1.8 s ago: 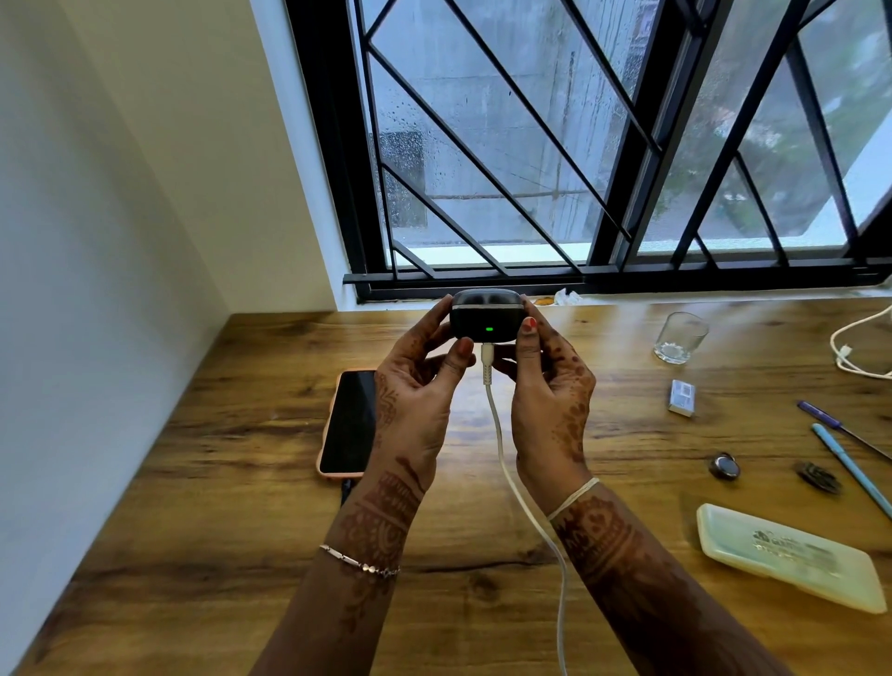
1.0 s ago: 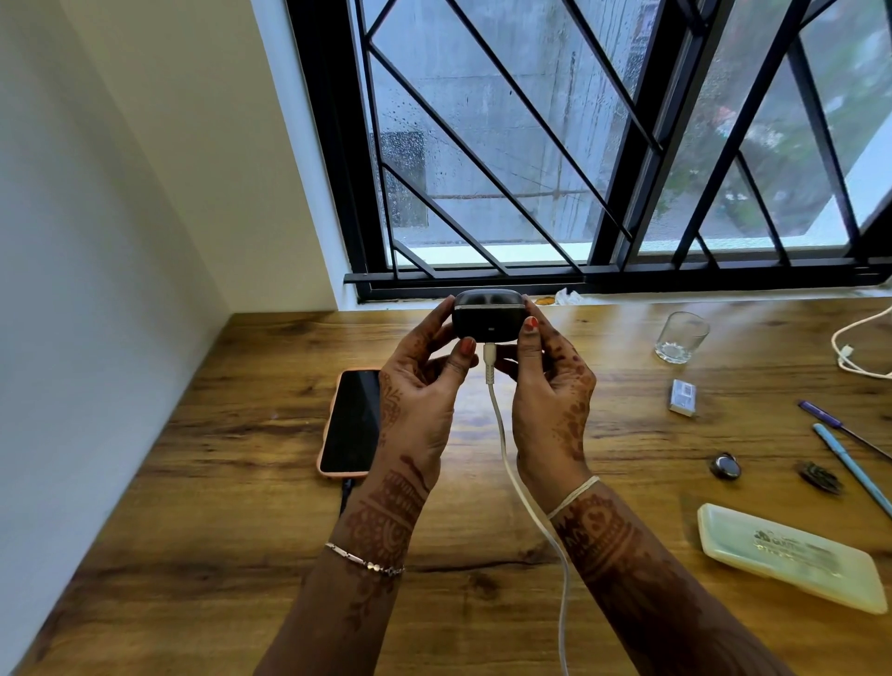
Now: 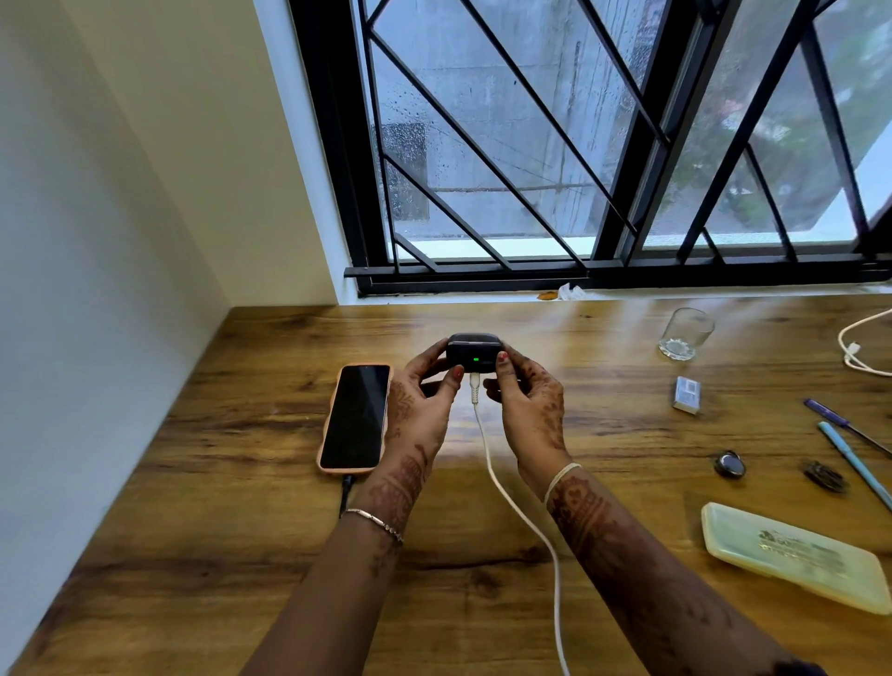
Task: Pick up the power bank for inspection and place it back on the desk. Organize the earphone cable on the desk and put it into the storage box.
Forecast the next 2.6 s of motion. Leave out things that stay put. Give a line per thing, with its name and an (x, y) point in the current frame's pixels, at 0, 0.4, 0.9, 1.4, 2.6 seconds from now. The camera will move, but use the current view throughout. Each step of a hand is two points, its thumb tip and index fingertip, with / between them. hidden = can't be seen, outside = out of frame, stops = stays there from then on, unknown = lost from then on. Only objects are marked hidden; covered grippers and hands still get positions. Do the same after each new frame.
small black power bank: (475, 353) (468, 395) stops
left hand: (461, 371)/(450, 340) (455, 405)/(446, 381) (454, 404)/(445, 386) (456, 400)/(444, 386) outside
right hand: (500, 359)/(497, 346) (490, 392)/(488, 386) (488, 394)/(489, 387) (514, 397)/(511, 384) outside

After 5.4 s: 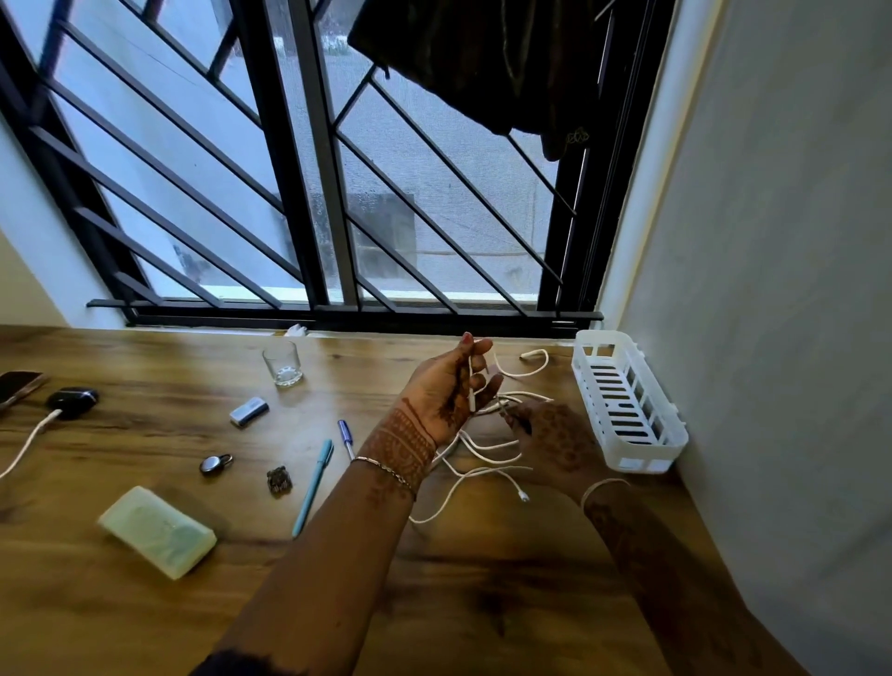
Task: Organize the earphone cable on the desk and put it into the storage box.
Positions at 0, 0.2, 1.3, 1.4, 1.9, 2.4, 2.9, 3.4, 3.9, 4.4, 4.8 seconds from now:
white cable: (481, 411) (480, 410) (476, 386) (476, 379) (482, 357) (470, 361) (472, 335) (485, 354) (467, 369) (434, 330) (476, 381)
left hand: (472, 337)/(493, 347) (460, 336)/(485, 341) (449, 312)/(463, 323) (454, 319)/(466, 335) (452, 313)/(468, 344) (439, 318)/(453, 341) (438, 299)/(451, 312) (464, 316)/(472, 340) (447, 326)/(445, 353) (404, 288)/(422, 291) (457, 337)/(455, 372)

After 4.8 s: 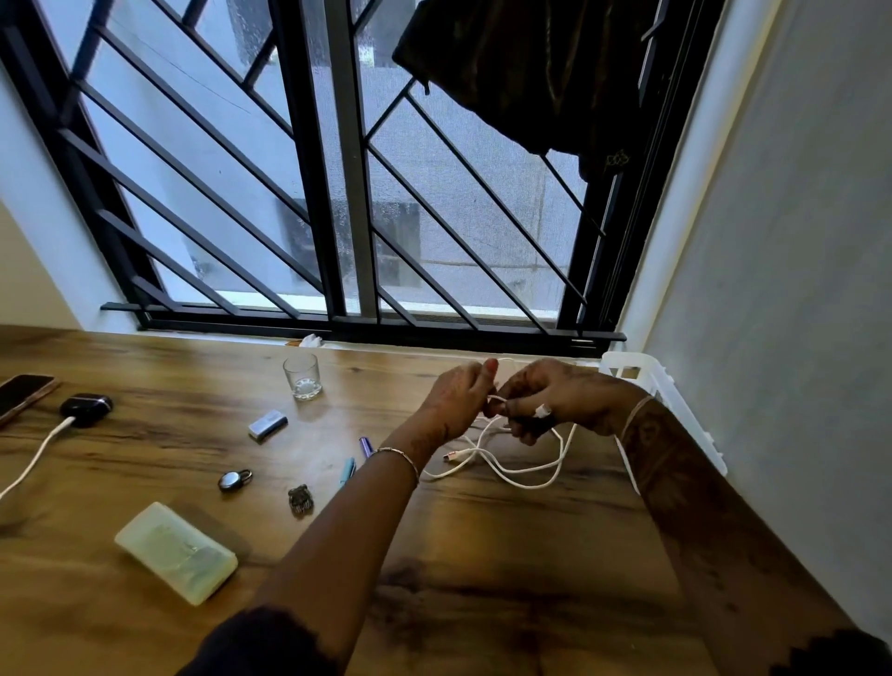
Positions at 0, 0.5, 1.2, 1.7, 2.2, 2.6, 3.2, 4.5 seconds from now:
white cable: (498, 399) (497, 398) (496, 388) (485, 379) (487, 383) (491, 383) (484, 386) (475, 399)
left hand: (494, 358)/(489, 393) (486, 338)/(479, 383) (484, 347)/(471, 378) (472, 342)/(472, 372) (468, 342)/(477, 369) (472, 348)/(482, 372) (474, 356)/(477, 373) (457, 370)/(473, 383)
right hand: (500, 407)/(495, 414) (550, 353)/(531, 353) (504, 376)/(503, 372) (503, 367)/(501, 360) (490, 383)/(490, 366) (497, 364)/(499, 367) (509, 375)/(505, 375) (479, 406)/(470, 399)

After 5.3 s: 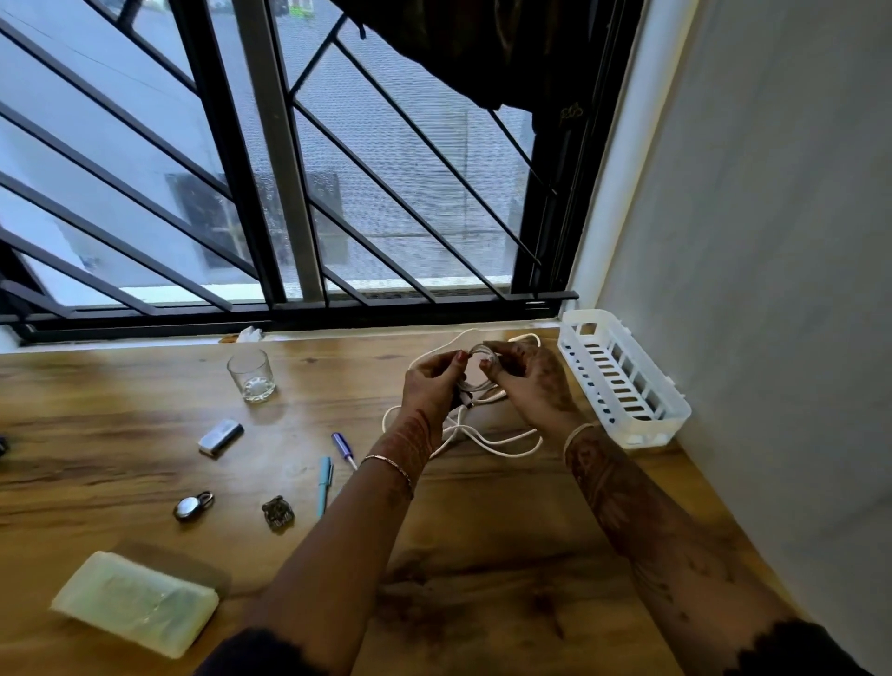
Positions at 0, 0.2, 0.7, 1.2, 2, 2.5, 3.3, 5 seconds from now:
white cable: (479, 374) (500, 371) (545, 359) (615, 331) (605, 331) (599, 332) (605, 342) (605, 342)
white cable: (488, 334) (488, 334) (488, 334) (488, 334) (488, 334) (488, 334) (464, 391) (501, 333)
left hand: (466, 360)/(469, 358) (491, 359)/(493, 347) (527, 339)/(527, 344) (548, 338)/(551, 348) (519, 350)/(529, 354) (512, 346)/(527, 348) (424, 396)/(435, 396) (486, 326)/(505, 322)
right hand: (483, 361)/(484, 342) (505, 347)/(501, 348) (537, 342)/(535, 342) (616, 319)/(618, 320) unknown

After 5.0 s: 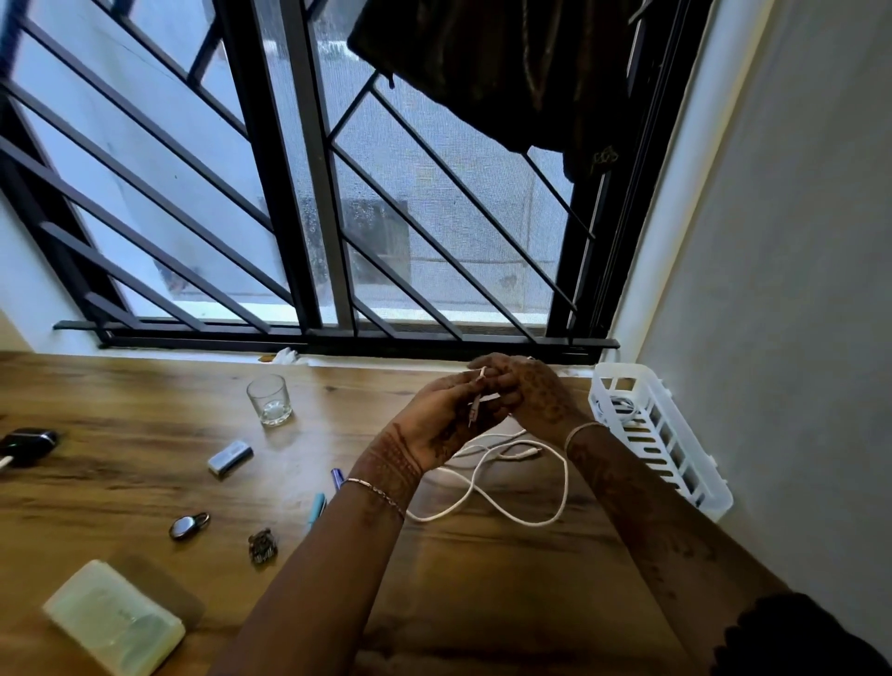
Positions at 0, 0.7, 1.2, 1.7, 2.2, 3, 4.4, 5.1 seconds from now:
white cable: (481, 397) (446, 393) (484, 371) (462, 374) (469, 356) (463, 350) (459, 348) (453, 365)
left hand: (486, 379)/(508, 377) (429, 345)/(443, 348) (463, 362)/(486, 380) (445, 323)/(455, 336) (457, 327)/(477, 353) (448, 322)/(457, 351) (441, 309)/(475, 353) (448, 345)/(468, 366)

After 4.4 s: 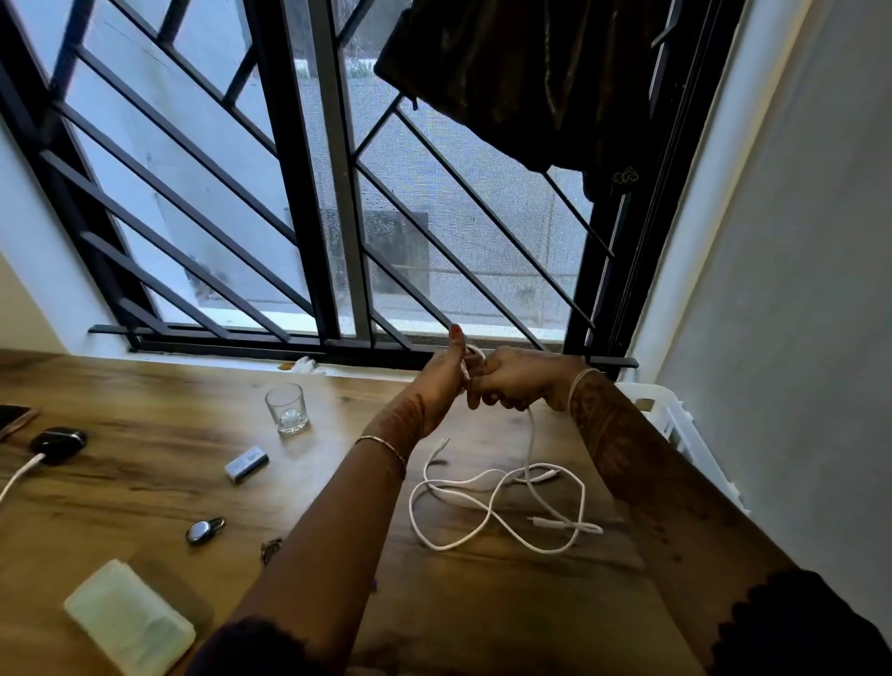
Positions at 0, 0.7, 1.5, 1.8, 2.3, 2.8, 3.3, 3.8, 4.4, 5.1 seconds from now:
white cable: (474, 364) (467, 381) (453, 373) (456, 389) (456, 387) (430, 389) (433, 395) (455, 396) (457, 402) (453, 408)
left hand: (457, 326)/(490, 370) (463, 362)/(482, 383) (445, 342)/(464, 350) (445, 363)/(453, 389) (443, 343)/(477, 372) (428, 348)/(447, 368) (418, 361)/(431, 382) (454, 366)/(459, 410) (451, 355)/(461, 378) (430, 350)/(455, 379)
right hand: (467, 394)/(474, 405) (472, 350)/(483, 370) (466, 395)/(456, 406) (454, 387)/(460, 410) (467, 356)/(472, 368) (448, 416)/(430, 416) (439, 418)/(438, 411) (453, 390)/(448, 387) (456, 365)/(460, 364) (463, 378)/(455, 373)

